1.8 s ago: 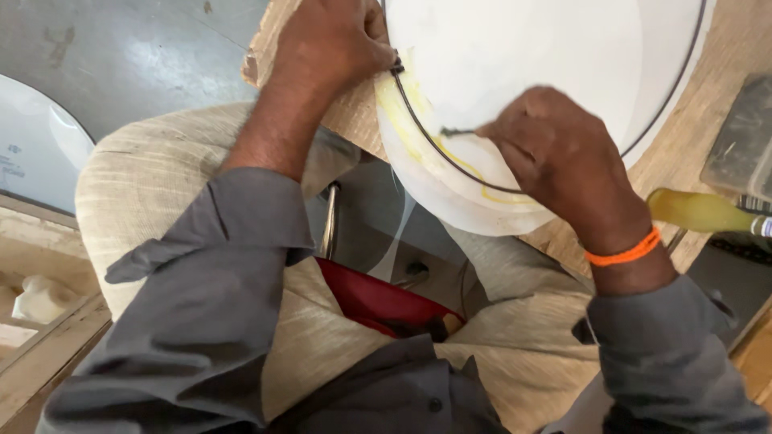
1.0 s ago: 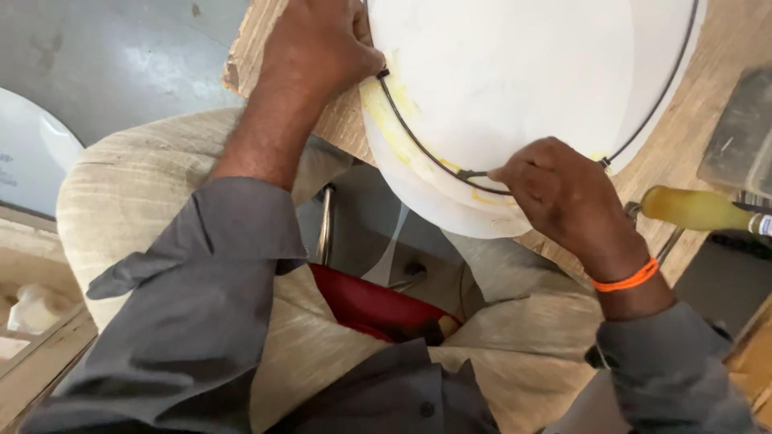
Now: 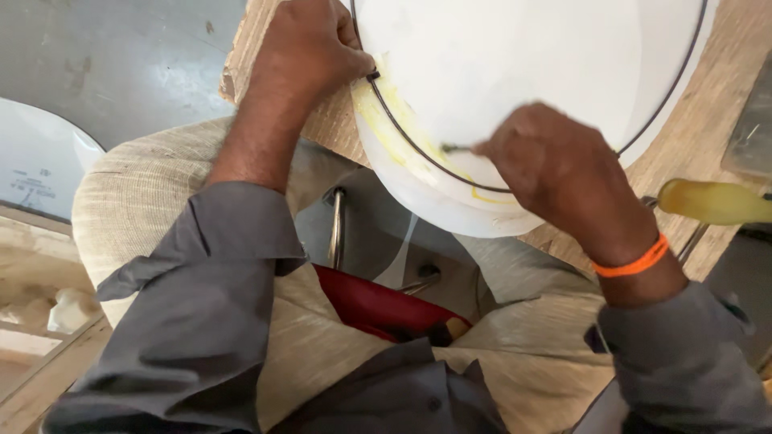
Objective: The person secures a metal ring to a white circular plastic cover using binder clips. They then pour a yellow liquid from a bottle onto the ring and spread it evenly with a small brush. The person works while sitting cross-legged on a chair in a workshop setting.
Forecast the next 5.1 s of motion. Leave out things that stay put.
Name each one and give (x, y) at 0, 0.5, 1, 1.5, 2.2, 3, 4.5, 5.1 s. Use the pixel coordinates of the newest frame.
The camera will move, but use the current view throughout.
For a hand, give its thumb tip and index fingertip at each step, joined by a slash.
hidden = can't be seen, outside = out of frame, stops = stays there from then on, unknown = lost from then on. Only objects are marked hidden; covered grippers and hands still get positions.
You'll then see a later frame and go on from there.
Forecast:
small dark brush: (468, 148) (448, 140) (445, 145) (502, 177) (492, 189) (475, 189) (514, 199) (562, 217)
left hand: (367, 65)/(343, 54) (368, 65)/(343, 55) (363, 61)/(341, 52) (365, 55)/(343, 51) (368, 55)/(349, 47) (362, 53)/(347, 40) (366, 54)/(353, 38) (363, 60)/(343, 46)
right hand: (482, 154)/(478, 150) (460, 138)/(461, 137) (469, 150)/(464, 146) (530, 174)/(522, 173) (515, 185)/(500, 181) (477, 165)/(477, 169) (537, 206)/(525, 201) (569, 226)/(575, 215)

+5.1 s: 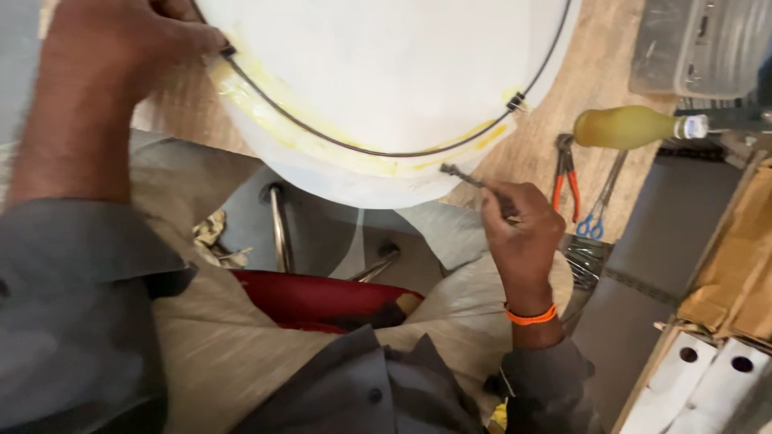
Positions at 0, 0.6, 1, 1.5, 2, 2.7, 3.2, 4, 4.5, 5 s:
small dark brush: (476, 184) (532, 159) (501, 169) (431, 178) (454, 185) (421, 177) (541, 134) (443, 164) (388, 136) (381, 138)
left hand: (216, 38)/(187, 23) (220, 43)/(203, 41) (230, 41)/(212, 36) (241, 37)/(222, 17) (236, 35)/(217, 17) (236, 43)/(209, 29) (236, 45)/(211, 37) (228, 46)/(199, 38) (219, 42)/(191, 38) (227, 41)/(201, 34)
right hand: (485, 193)/(489, 181) (541, 172)/(541, 163) (514, 178)/(516, 173) (449, 193)/(447, 182) (466, 193)/(467, 181) (434, 188)/(429, 177) (556, 141)/(557, 132) (458, 168)/(455, 159) (413, 142)/(404, 133) (419, 152)/(409, 142)

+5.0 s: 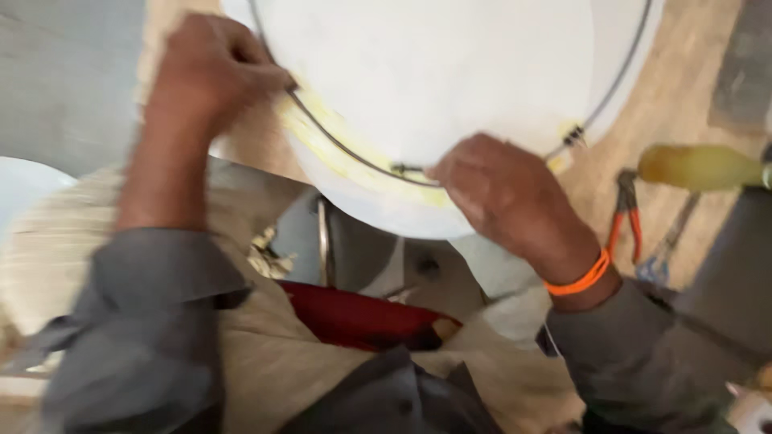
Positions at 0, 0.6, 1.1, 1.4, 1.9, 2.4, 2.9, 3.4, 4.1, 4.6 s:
small dark brush: (421, 169) hidden hidden hidden (446, 107) (573, 166) (615, 147) (556, 195) (540, 176) (546, 178)
left hand: (284, 79)/(262, 73) outside outside outside (14, 191)/outside (297, 94)/(276, 92) (312, 100)/(294, 104) (311, 95)/(291, 99) (313, 89)/(293, 89) (308, 92)/(289, 94)
right hand: (457, 183)/(447, 174) (187, 64)/(171, 44) unknown

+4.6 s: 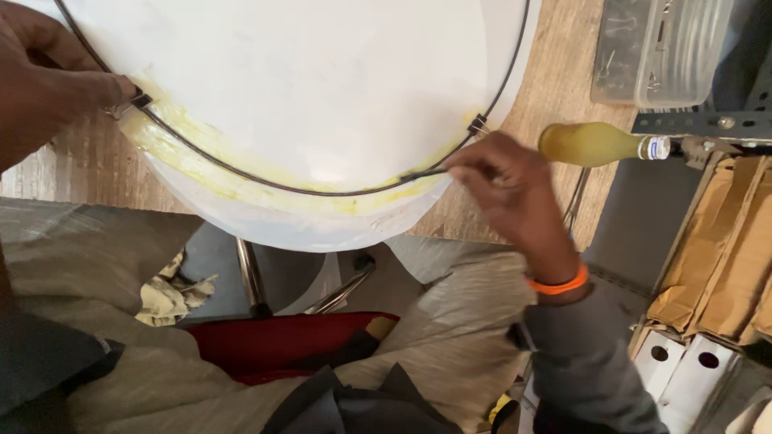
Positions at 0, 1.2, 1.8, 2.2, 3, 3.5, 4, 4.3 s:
small dark brush: (438, 171) (404, 183) (293, 178) (383, 180) (380, 227) (456, 204) (481, 167) (472, 165)
left hand: (129, 80)/(102, 83) (126, 75)/(91, 81) (122, 83)/(80, 83) (115, 81)/(74, 84) (133, 86)/(104, 85) (135, 86)/(106, 91) (99, 97)/(81, 110) (98, 95)/(81, 112)
right hand: (462, 168)/(460, 163) (418, 180)/(417, 176) (313, 181)/(311, 179) (397, 182)/(397, 177) (402, 228)/(399, 221) (465, 210)/(465, 199) (491, 174)/(495, 168) (483, 173)/(485, 168)

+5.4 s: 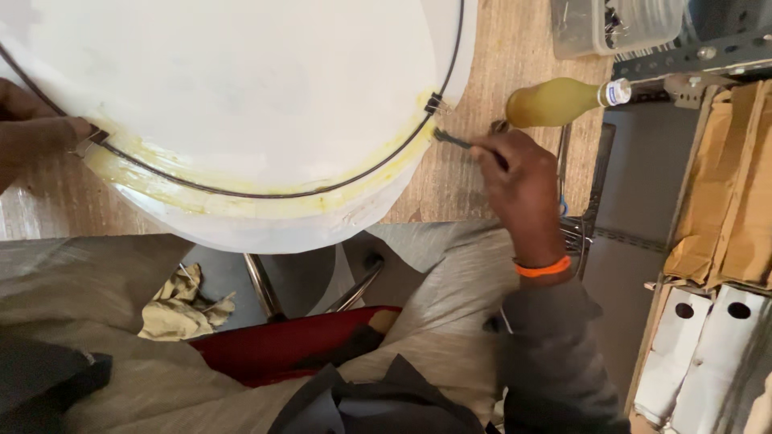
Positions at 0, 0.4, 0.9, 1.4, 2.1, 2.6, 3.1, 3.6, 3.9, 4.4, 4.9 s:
small dark brush: (467, 145) (463, 131) (443, 173) (422, 171) (441, 166) (403, 192) (466, 139) (438, 138) (419, 154) (426, 147) (388, 169)
left hand: (78, 115)/(70, 132) (80, 120)/(68, 133) (83, 114)/(64, 130) (90, 115)/(71, 126) (88, 110)/(70, 120) (82, 106)/(65, 118) (87, 108)/(71, 121) (89, 100)/(67, 110) (91, 107)/(63, 112) (87, 108)/(54, 109) (83, 103)/(49, 103)
right hand: (475, 149)/(477, 138) (472, 139)/(474, 128) (453, 177)/(452, 167) (433, 180)/(431, 170) (455, 178)/(450, 164) (416, 202)/(411, 191) (471, 152)/(472, 145) (450, 158)/(446, 156) (435, 159)/(435, 151) (440, 155)/(440, 146) (393, 177)/(396, 169)

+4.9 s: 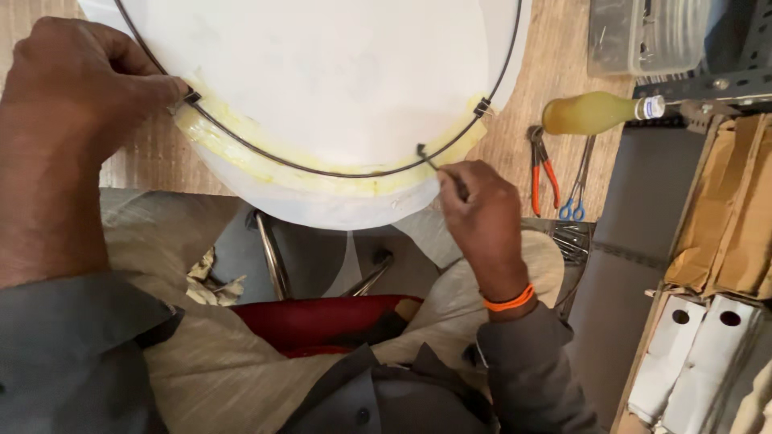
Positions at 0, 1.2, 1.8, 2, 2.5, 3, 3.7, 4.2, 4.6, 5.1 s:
small dark brush: (438, 170) (480, 183) (439, 200) (386, 207) (407, 199) (349, 194) (277, 172) (300, 127) (277, 117) (229, 83)
left hand: (175, 86)/(145, 83) (182, 75)/(147, 72) (180, 75)/(145, 71) (178, 70)/(146, 70) (185, 72)/(152, 72) (199, 66)/(161, 61) (194, 76)/(164, 73) (191, 73)/(169, 71) (193, 82)/(166, 80) (193, 85)/(170, 79)
right hand: (443, 177)/(445, 171) (481, 190)/(484, 181) (442, 205)/(442, 195) (400, 214)/(397, 204) (414, 203)/(414, 193) (348, 200)/(350, 193) (287, 169)/(289, 163) (307, 124)/(312, 121) (284, 116)/(293, 115) (242, 84)/(250, 78)

